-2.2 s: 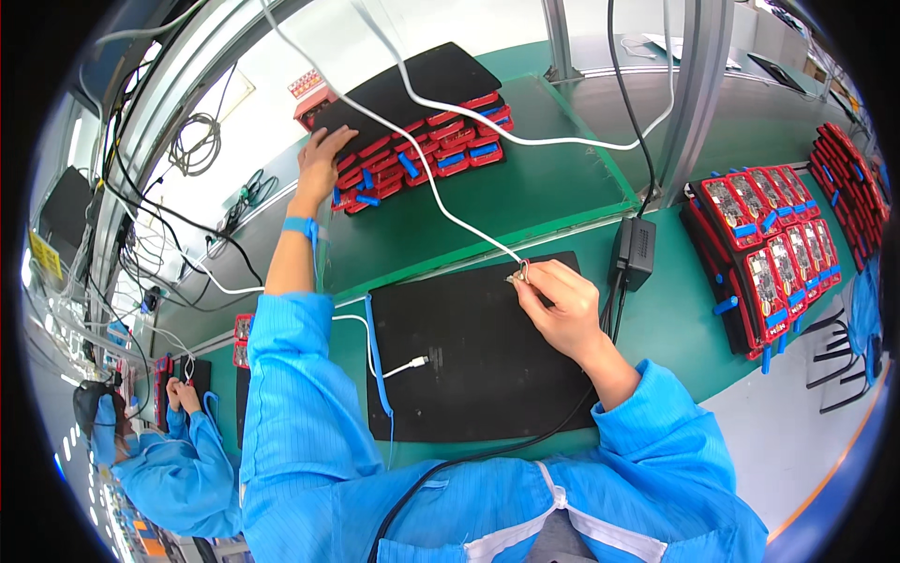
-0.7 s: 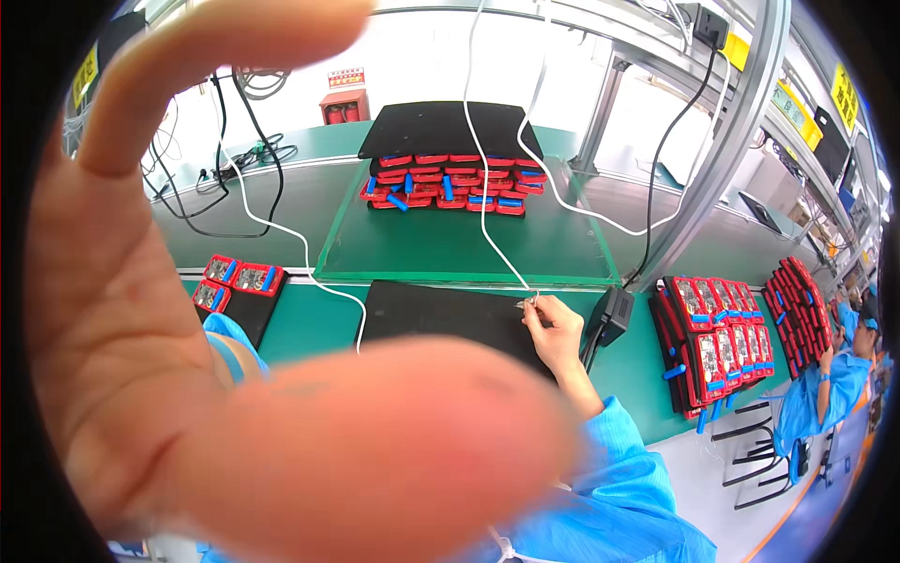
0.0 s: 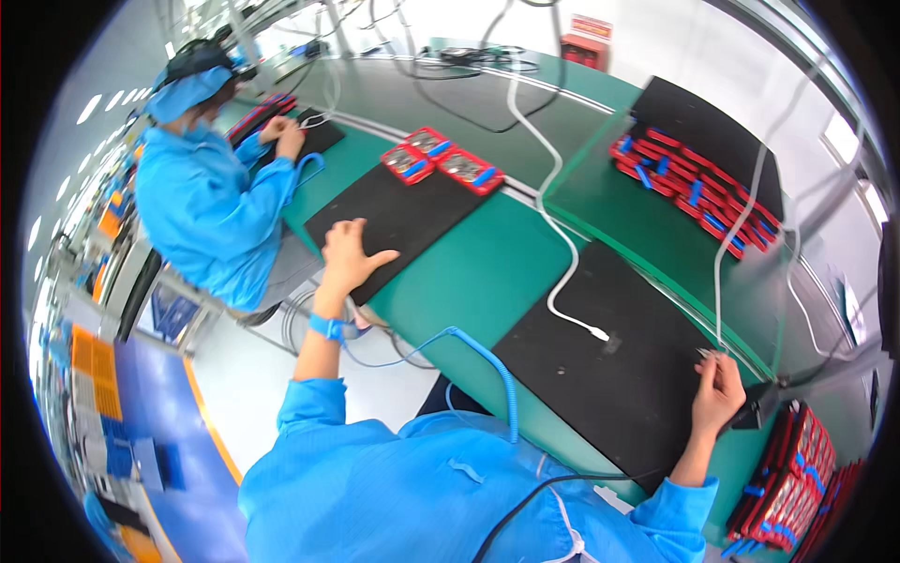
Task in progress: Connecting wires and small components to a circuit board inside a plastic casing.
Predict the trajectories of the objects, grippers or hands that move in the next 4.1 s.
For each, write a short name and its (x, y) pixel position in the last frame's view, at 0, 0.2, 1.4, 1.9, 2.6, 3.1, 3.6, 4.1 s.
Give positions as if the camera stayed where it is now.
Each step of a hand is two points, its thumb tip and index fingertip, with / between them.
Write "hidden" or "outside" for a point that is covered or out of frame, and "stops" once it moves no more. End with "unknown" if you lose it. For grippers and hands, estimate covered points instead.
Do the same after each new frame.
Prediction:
red plastic casing with circuit board: (470, 170) (470, 170) (639, 396) (634, 379) (638, 384) (635, 373) stops
white cable with metal test probes: (719, 263) (716, 257) (711, 257) (710, 257) (709, 258) (685, 299) (673, 305) (665, 305)
white USB cable: (571, 253) (571, 253) (571, 253) (583, 247) (561, 233) stops
left hand: (391, 255)/(364, 221) (403, 235)/(380, 211) (609, 402)/(641, 368) (565, 319)/(572, 312) (602, 404)/(650, 340) (596, 388)/(648, 328) (597, 384)/(647, 330) (623, 368)/(642, 349)
right hand: (711, 357)/(711, 352) (712, 350)/(712, 345) (706, 351)/(710, 344) (707, 352)/(712, 344) (701, 356)/(705, 349) (674, 367)/(677, 364) (662, 368)/(666, 363) (653, 367)/(657, 361)

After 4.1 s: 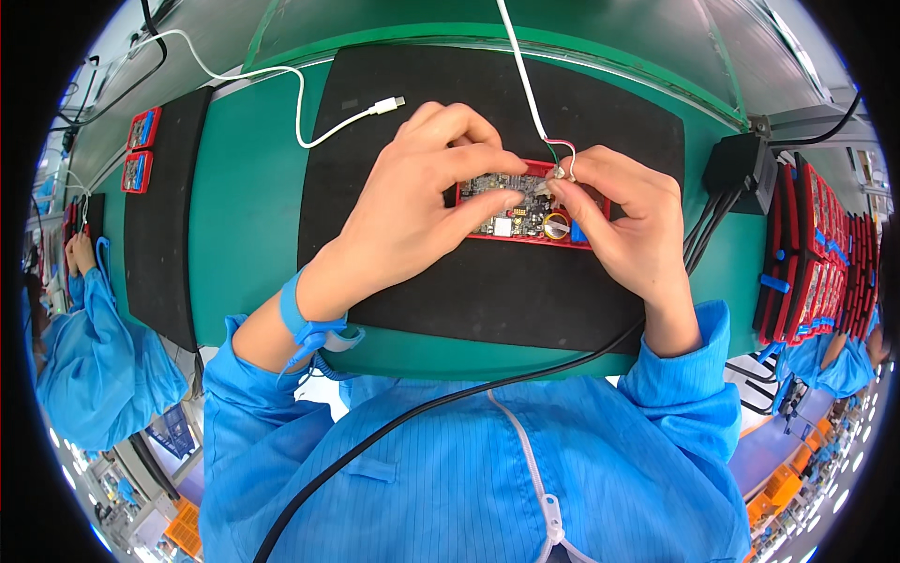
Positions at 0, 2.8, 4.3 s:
left hand: (504, 208)/(518, 164) (517, 195)/(520, 181) (516, 195)/(521, 181)

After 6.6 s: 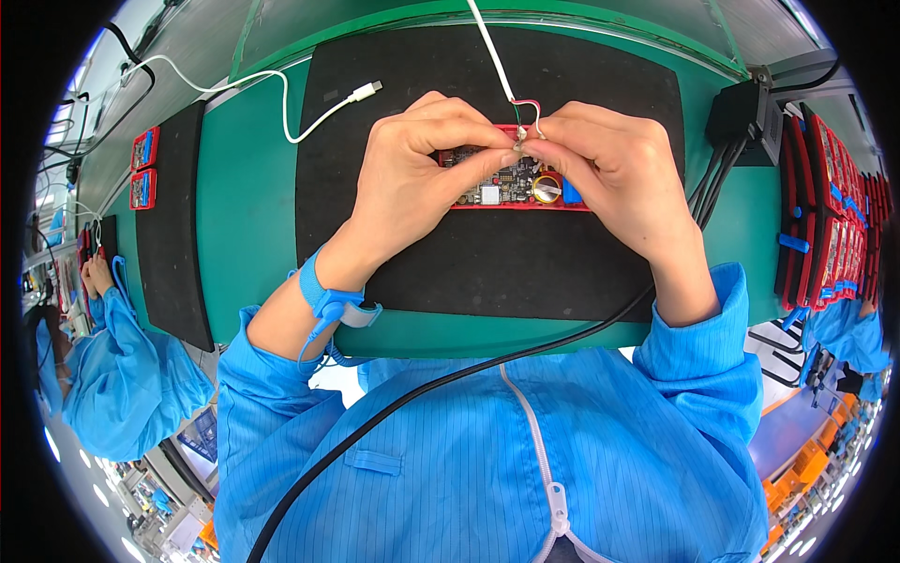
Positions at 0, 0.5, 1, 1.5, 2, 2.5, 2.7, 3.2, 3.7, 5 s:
white cable with metal test probes: (494, 52) (487, 56) (478, 53) (479, 51) (474, 55) (479, 59) (484, 58) (478, 59) (479, 60) outside
white USB cable: (284, 80) (284, 80) (284, 80) (284, 80) (284, 80) (284, 80) (284, 80) (284, 80) (284, 80) (273, 101)
left hand: (503, 162)/(510, 147) (500, 162)/(507, 146) (497, 161)/(506, 147) (491, 161)/(498, 146) (488, 165)/(492, 154) (482, 163)/(491, 150) (482, 162)/(492, 147) (493, 161)/(493, 150) (492, 164)/(493, 151) (409, 170)/(407, 159)
right hand: (532, 147)/(536, 138) (532, 147)/(538, 139) (525, 153)/(523, 141) (516, 149)/(515, 138) (514, 153)/(514, 138) (521, 148)/(519, 133) (518, 150)/(521, 139) (514, 149)/(525, 145) (514, 158)/(516, 144) (526, 163)/(526, 151)

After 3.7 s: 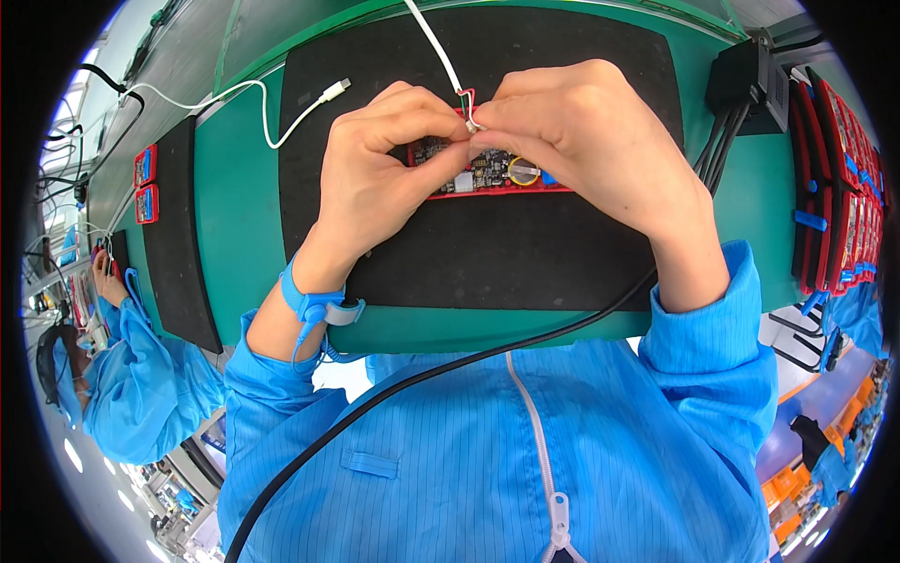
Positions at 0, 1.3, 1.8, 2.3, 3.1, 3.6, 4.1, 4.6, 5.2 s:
white cable with metal test probes: (435, 44) outside outside outside stops
white USB cable: (263, 87) (246, 113) (209, 115) (197, 96) stops
left hand: (468, 150)/(466, 137) (389, 164)/(384, 153) (405, 166)/(394, 157) (410, 141)/(405, 133) (414, 142)/(409, 131) (415, 148)/(414, 127) stops
right hand: (482, 141)/(486, 126) (499, 146)/(499, 133) (503, 148)/(507, 139) (489, 131)/(484, 119) stops

